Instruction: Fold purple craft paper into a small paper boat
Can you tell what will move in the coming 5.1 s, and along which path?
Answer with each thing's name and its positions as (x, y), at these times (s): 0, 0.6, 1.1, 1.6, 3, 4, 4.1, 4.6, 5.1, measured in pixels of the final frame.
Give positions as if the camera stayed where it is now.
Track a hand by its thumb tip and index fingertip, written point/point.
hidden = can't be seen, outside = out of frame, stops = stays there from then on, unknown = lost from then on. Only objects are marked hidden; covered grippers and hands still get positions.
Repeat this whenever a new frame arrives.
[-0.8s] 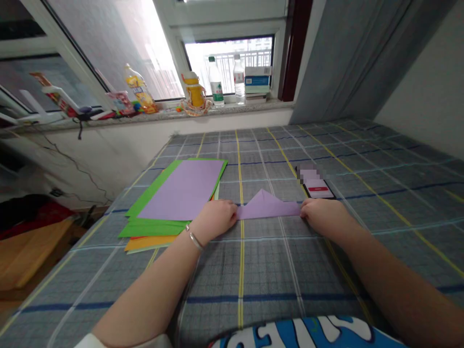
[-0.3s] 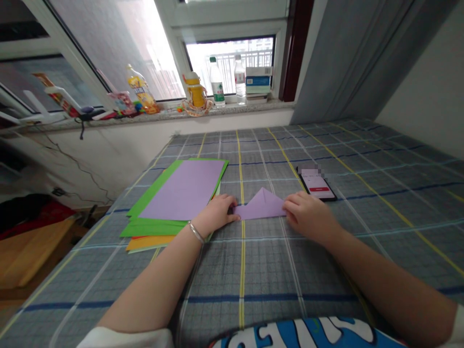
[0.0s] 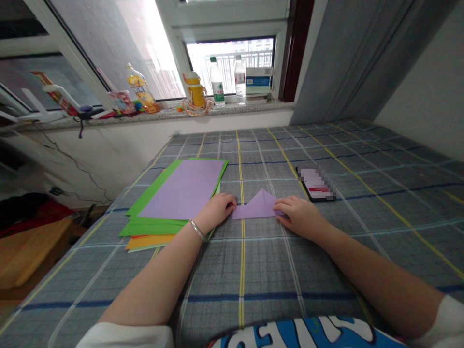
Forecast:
folded purple paper: (263, 206) (263, 205) (270, 197) (271, 200) (268, 204) (267, 205) (267, 205) (270, 206) (273, 205)
left hand: (234, 207)/(235, 209) (248, 216)/(248, 208) (250, 219)/(255, 200) (239, 212)/(253, 211) (254, 219)/(247, 214) (244, 213)/(243, 208) (247, 210)/(243, 208) (252, 217)/(247, 205) (244, 217)/(248, 205)
right hand: (278, 217)/(275, 211) (282, 215)/(277, 209) (290, 205)/(280, 198) (276, 220)/(267, 218) (264, 212)/(269, 210) (261, 215)/(270, 208) (261, 215)/(270, 208) (270, 215)/(276, 203) (296, 211)/(294, 203)

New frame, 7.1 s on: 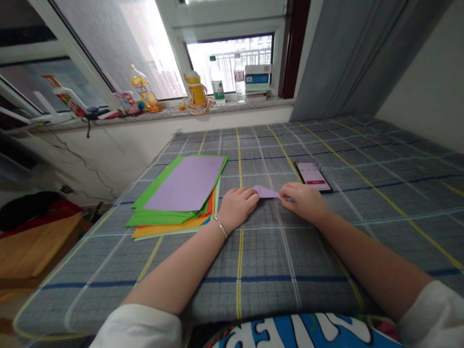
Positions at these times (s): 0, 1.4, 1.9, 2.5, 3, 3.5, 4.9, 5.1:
folded purple paper: (266, 193) (262, 191) (260, 188) (260, 185) (256, 182) (261, 193) (267, 197) (265, 197)
left hand: (258, 201)/(256, 200) (260, 196)/(256, 197) (249, 194)/(246, 195) (235, 189)/(232, 190) (232, 181)/(231, 183) (257, 198)/(251, 185) (247, 207)/(254, 191) (250, 211)/(255, 192)
right hand: (283, 196)/(282, 199) (269, 193)/(266, 190) (273, 192)/(273, 194) (289, 184)/(289, 188) (279, 186)/(280, 189) (263, 199)/(267, 193) (289, 217)/(274, 201) (275, 221)/(264, 210)

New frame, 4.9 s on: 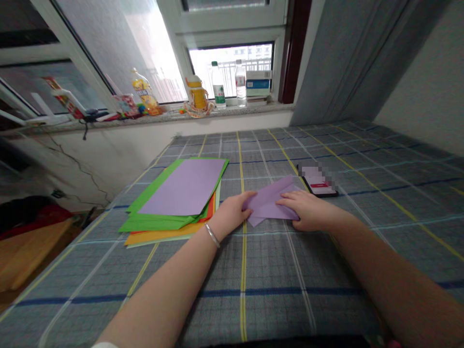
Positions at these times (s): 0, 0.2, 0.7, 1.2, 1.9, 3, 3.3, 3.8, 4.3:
left hand: (250, 212)/(257, 194) (252, 216)/(258, 195) (250, 220)/(255, 196) (247, 220)/(255, 196) (252, 221)/(257, 195) (244, 228)/(255, 226) (244, 226)/(253, 226) stops
right hand: (293, 221)/(277, 205) (280, 227)/(268, 215) (270, 226)/(264, 221) (259, 219)/(263, 219) (264, 217)/(259, 212) (270, 222)/(266, 226) (266, 224)/(258, 225) (274, 224)/(266, 226) (281, 221)/(278, 226)

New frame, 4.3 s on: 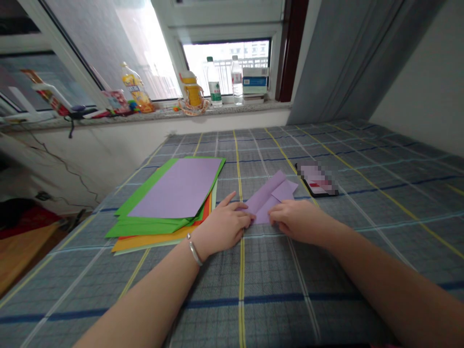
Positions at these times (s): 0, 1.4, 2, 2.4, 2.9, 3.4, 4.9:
folded purple paper: (270, 198) (277, 203) (277, 203) (273, 191) (261, 193) (255, 194) (254, 202)
left hand: (246, 228)/(252, 229) (255, 223)/(269, 207) (259, 226)/(269, 214) (254, 218)/(267, 196) (250, 214)/(261, 195) (260, 215)/(267, 201) (259, 223)/(268, 206)
right hand: (281, 222)/(278, 227) (279, 222)/(281, 208) (281, 219)/(286, 198) (275, 195)/(280, 175) (269, 199)/(271, 182) (267, 207)/(264, 193) (270, 208)/(264, 209)

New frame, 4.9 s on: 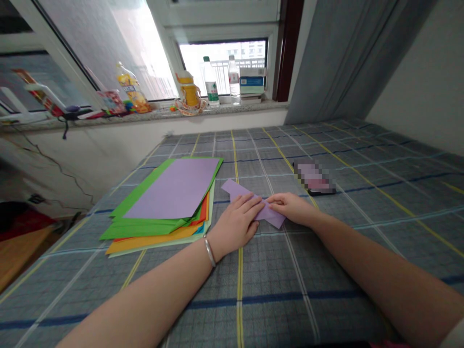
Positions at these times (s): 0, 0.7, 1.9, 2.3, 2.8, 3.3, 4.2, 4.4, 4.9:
left hand: (257, 222)/(266, 205) (252, 217)/(266, 207) (259, 231)/(265, 210) unknown
right hand: (268, 207)/(263, 208) (270, 209)/(262, 204) (280, 219)/(275, 216) (268, 215)/(273, 214) (269, 214)/(275, 215) (272, 207)/(275, 209) (272, 214)/(271, 210) (273, 214)/(270, 209) (281, 214)/(273, 208)

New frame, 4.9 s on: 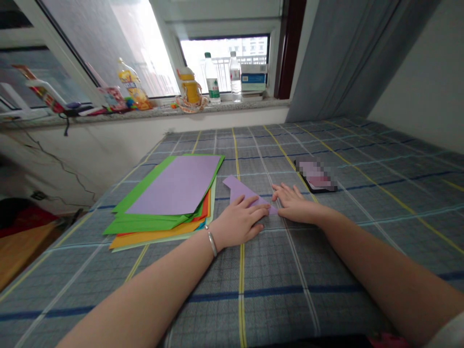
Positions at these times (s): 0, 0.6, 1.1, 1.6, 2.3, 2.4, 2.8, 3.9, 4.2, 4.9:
folded purple paper: (246, 195) (246, 195) (245, 194) (246, 195) (245, 197) (245, 197) (240, 193) (273, 216) (273, 217) (247, 198)
left hand: (263, 228)/(269, 215) (257, 224)/(264, 217) (263, 224)/(270, 213) (256, 219)/(262, 216) (244, 201)/(236, 187) (244, 201)/(235, 187) (242, 192)/(233, 177) (265, 232)/(277, 213) (274, 236)/(284, 215) (255, 208)/(257, 194)
right hand: (281, 211)/(273, 205) (287, 210)/(274, 206) (274, 211)/(270, 203) (287, 208)/(273, 204) (270, 210)/(272, 204) (269, 210)/(272, 206) (268, 208)/(273, 207) (272, 198)/(258, 193) (270, 199)/(258, 196) (274, 206)/(261, 199)

